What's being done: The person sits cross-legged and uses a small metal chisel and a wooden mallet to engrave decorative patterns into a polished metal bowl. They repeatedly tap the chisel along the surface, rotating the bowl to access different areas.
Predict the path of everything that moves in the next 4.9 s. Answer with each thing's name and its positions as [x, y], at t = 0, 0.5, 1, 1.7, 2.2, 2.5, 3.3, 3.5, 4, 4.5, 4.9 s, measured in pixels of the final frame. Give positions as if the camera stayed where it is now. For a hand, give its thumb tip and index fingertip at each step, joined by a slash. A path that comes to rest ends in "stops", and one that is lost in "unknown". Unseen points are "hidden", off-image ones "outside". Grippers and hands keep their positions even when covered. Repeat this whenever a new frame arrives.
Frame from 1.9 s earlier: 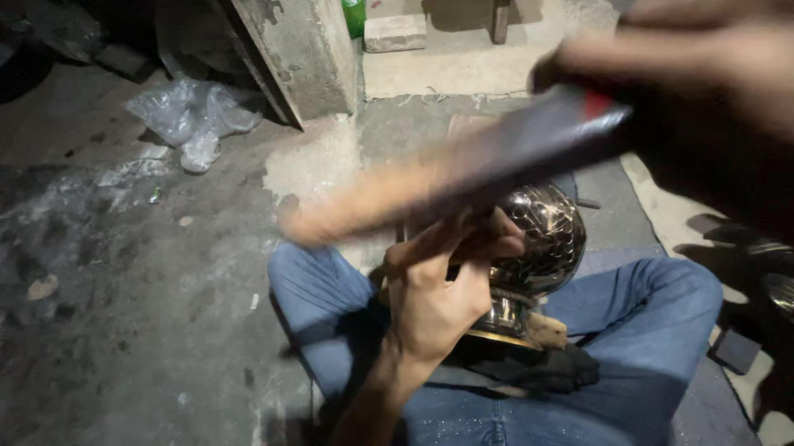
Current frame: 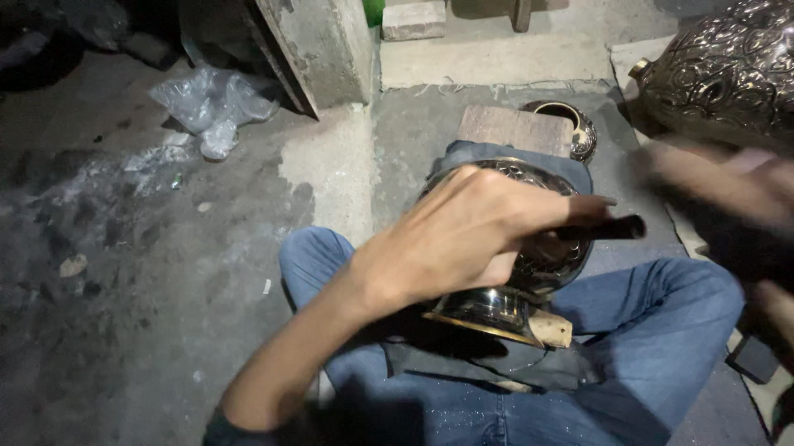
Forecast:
flat wooden mallet stick: hidden hidden [529, 203] [535, 127] [544, 140] [616, 90] [617, 136] [618, 147] [545, 168] [500, 195] [490, 168]
small metal chisel: [595, 230] [552, 213] [516, 213] [469, 213] [513, 205] [546, 200] [558, 202] hidden hidden hidden hidden
left hand: [528, 218]/[587, 211] [539, 237]/[562, 198] [495, 248]/[512, 226] [499, 232]/[492, 210] [518, 217]/[524, 206] [488, 239]/[530, 188] [543, 228]/[556, 197] [538, 222]/[545, 196] [501, 218]/[516, 212] [496, 239]/[507, 231] [491, 235]/[485, 210]

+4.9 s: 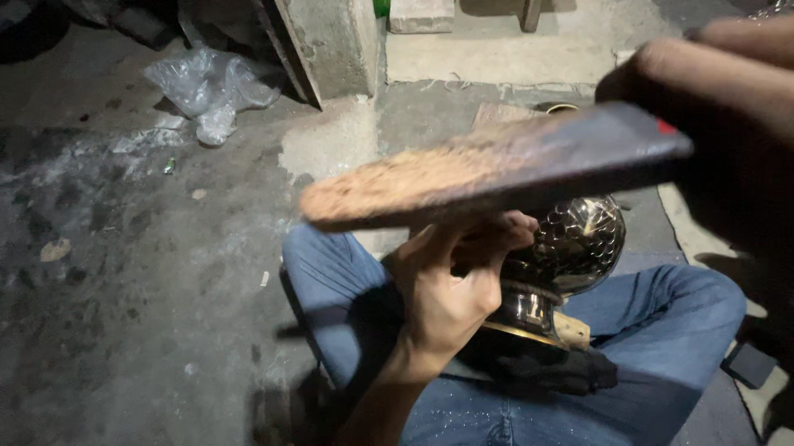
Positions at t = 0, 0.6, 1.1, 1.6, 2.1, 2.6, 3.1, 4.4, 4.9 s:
flat wooden mallet stick: [515, 167] [560, 161] [602, 147] [660, 116] [685, 325] [609, 337] [624, 320] [746, 290] [762, 288]
small metal chisel: hidden hidden [560, 205] [447, 237] [366, 259] [388, 248] [430, 251] [612, 244] [611, 254]
engraved dark metal footed bowl: [531, 244] [531, 244] [531, 244] [531, 244] [531, 244] [529, 238] [532, 224] stops
left hand: [512, 236]/[510, 210] [537, 218]/[543, 209] [535, 216]/[557, 198] [466, 224]/[478, 210] [381, 259]/[367, 253] [403, 247]/[383, 236] [447, 253]/[430, 237] [568, 226]/[625, 231] [567, 222]/[630, 239]
right hand: [622, 141]/[605, 99] [639, 123]/[635, 86] [647, 143]/[650, 109] [659, 200]/[672, 173] [609, 353]/[619, 349] [548, 357]/[554, 342] [560, 348]/[575, 317] [691, 322]/[746, 281] [719, 291]/[745, 246]

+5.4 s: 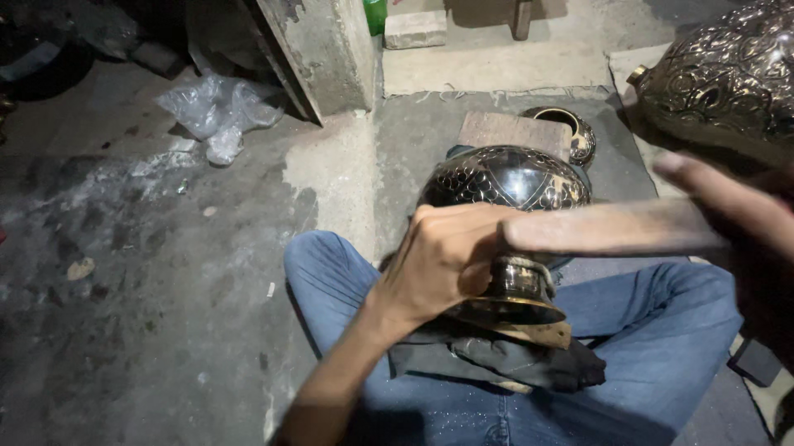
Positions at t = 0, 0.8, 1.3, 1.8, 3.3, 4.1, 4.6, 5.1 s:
flat wooden mallet stick: [645, 229] [517, 223] [530, 176] [519, 210] [680, 152] [729, 238] [757, 288] [758, 277]
small metal chisel: hidden hidden hidden hidden [504, 240] [564, 237] [604, 269] [617, 257]
left hand: [522, 250]/[527, 227] [488, 261]/[485, 240] [490, 244]/[486, 217] [483, 255]/[481, 229] [525, 244]/[524, 218] [537, 257]/[555, 231] [554, 230]/[632, 247] [556, 222]/[663, 230]
right hand: [692, 213]/[665, 172] [624, 189]/[535, 148] [613, 144]/[565, 71] [607, 169]/[513, 128] [664, 177]/[644, 112] [689, 256]/[707, 197] [699, 303]/[728, 252] [700, 293]/[728, 253]

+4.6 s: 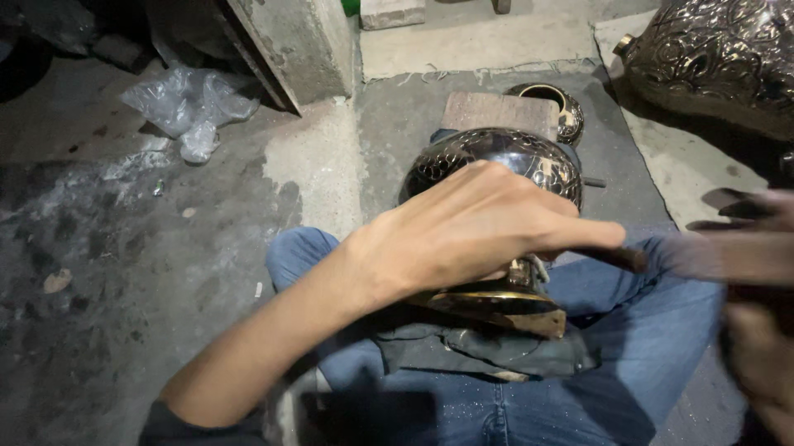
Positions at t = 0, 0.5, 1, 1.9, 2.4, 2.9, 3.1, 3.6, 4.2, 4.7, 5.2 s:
flat wooden mallet stick: [751, 260] [753, 250] [738, 262] [703, 227] [737, 281] [765, 253] [718, 222] [757, 78] [542, 199] [513, 183] [558, 153]
small metal chisel: [598, 253] [611, 240] [612, 255] [563, 225] [594, 215] [602, 232] [586, 221] [503, 210] hidden hidden hidden
left hand: [545, 215]/[626, 228] [547, 207]/[658, 210] [558, 219]/[643, 230] [505, 217]/[565, 207] [525, 220]/[623, 192] [529, 204]/[622, 199] [518, 201]/[604, 194] [502, 207]/[512, 184] [488, 224]/[495, 205] [486, 236]/[495, 205] [491, 209]/[515, 205]
right hand: [693, 278]/[721, 225] [695, 270]/[723, 227] [696, 251]/[712, 253] [718, 268]/[724, 207] [669, 272]/[724, 237] [700, 268]/[714, 242] [702, 256]/[716, 225] [672, 206]/[660, 151] [636, 176]/[549, 131] [608, 169]/[496, 132] [651, 161]/[559, 115]

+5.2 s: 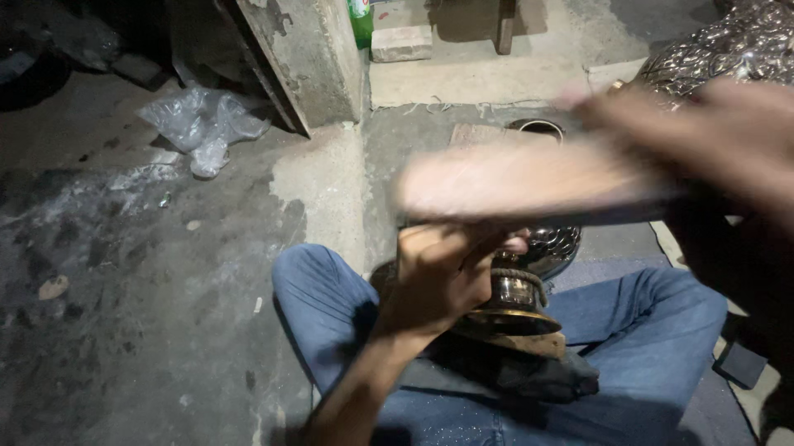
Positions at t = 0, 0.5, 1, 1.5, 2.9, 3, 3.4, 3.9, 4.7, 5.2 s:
flat wooden mallet stick: [558, 183] [717, 164] [744, 277] [693, 286] [595, 157] [642, 73] [576, 153] [480, 129] [568, 143] [626, 153]
small metal chisel: hidden [563, 230] [590, 258] [597, 255] [535, 205] [549, 200] [531, 203] [500, 213] [549, 192] [554, 204]
left hand: [494, 233]/[517, 231] [530, 238]/[564, 214] [520, 238]/[604, 235] [543, 232]/[625, 231] [536, 236]/[557, 188] [539, 213]/[559, 191] [501, 222]/[538, 196] [498, 223]/[509, 203] [521, 212]/[547, 183] [538, 228]/[560, 197]
right hand: [644, 195]/[560, 149] [678, 239]/[683, 187] [696, 290]/[701, 266] [663, 301]/[693, 272] [634, 216]/[663, 204] [635, 212]/[663, 198] [626, 198]/[653, 180] [601, 192]/[622, 168] [666, 260]/[690, 247] [671, 283]/[692, 269]

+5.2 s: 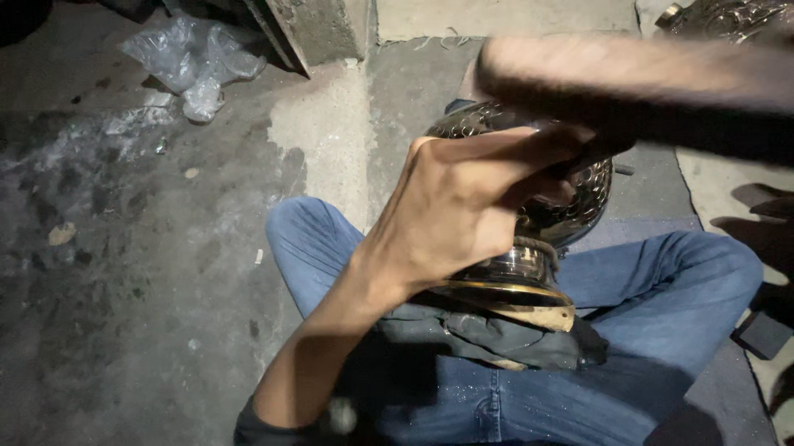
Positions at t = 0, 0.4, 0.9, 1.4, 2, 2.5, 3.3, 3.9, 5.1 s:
flat wooden mallet stick: [670, 97] [685, 117] [705, 145] [763, 291] [784, 233] [750, 193] [691, 122] [500, 203] [671, 170]
small metal chisel: [577, 159] [587, 152] [614, 190] [641, 228] [582, 162] [603, 176] [561, 194] hidden hidden
left hand: [554, 186]/[585, 150] [560, 180]/[583, 143] [548, 188]/[610, 168] [562, 211]/[673, 198] [545, 169]/[601, 134] [553, 178]/[608, 152] [520, 202]/[558, 186] [492, 226]/[494, 209] [539, 204]/[559, 205]
right hand: [701, 249]/[728, 234] [693, 246]/[723, 229] [693, 240]/[728, 222] [689, 247]/[736, 225] [700, 258]/[734, 230] [725, 207]/[742, 198] [715, 176]/[724, 109] [639, 187]/[523, 112] [743, 224]/[775, 191]

